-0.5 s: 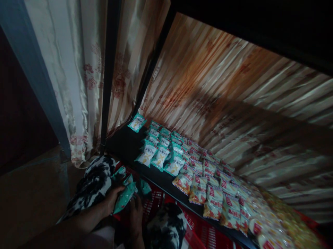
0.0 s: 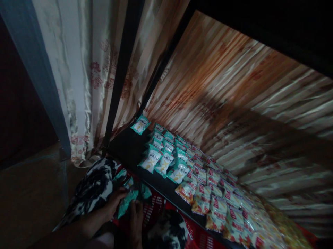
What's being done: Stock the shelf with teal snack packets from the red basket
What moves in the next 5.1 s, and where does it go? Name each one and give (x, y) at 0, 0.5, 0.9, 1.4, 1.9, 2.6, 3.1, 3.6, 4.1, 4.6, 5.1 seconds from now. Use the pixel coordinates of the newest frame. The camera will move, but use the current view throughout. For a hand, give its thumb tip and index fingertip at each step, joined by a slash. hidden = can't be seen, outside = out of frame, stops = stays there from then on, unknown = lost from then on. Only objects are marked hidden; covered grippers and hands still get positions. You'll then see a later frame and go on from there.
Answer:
teal snack packet: (127, 202) (130, 190) (128, 189) (128, 191) (128, 185) (132, 156) (136, 144) (138, 138) (140, 134) (143, 130) (144, 128)
left hand: (128, 193)/(128, 193) (128, 192)/(125, 187) (123, 187)/(123, 183) (124, 189)/(122, 185) (126, 180)/(123, 176) (130, 154)/(127, 151) (132, 143)/(130, 140) (134, 142)/(131, 135) (137, 136)/(135, 130) (140, 132)/(139, 126) (142, 130)/(140, 124)

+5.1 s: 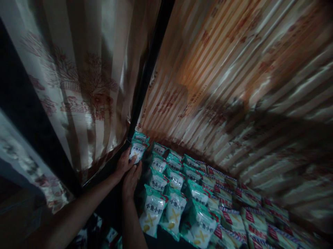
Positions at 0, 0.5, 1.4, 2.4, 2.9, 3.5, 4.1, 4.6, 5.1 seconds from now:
teal snack packet: (137, 152) (136, 150) (136, 149) (133, 147) (136, 148) (139, 150) (142, 149) stops
right hand: (136, 166)/(139, 161) (135, 164)/(138, 159) (136, 159)/(141, 156) (136, 154)/(140, 153) (137, 156)/(141, 154) (137, 157)/(142, 156) (138, 159)/(146, 156) (137, 158)/(146, 153) (137, 157)/(144, 152)

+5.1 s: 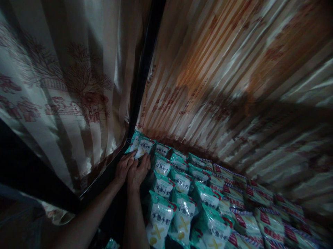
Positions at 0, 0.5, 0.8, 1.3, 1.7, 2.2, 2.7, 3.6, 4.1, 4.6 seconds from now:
left hand: (132, 157)/(138, 152) (133, 158)/(138, 153) (133, 158)/(138, 153) (129, 156)/(133, 152) (130, 151)/(129, 146) (127, 151)/(127, 146) (128, 154)/(132, 148) (139, 156)/(141, 151) stops

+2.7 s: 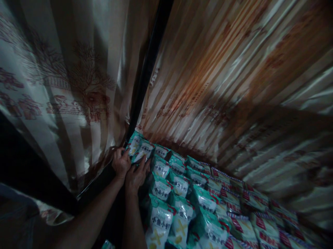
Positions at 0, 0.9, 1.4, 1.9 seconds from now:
left hand: (127, 155)/(131, 149) (138, 157)/(140, 152) stops

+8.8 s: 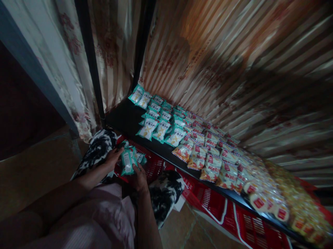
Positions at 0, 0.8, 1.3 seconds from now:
left hand: (125, 148)/(123, 151) (127, 152)/(123, 154) (127, 155)/(127, 154)

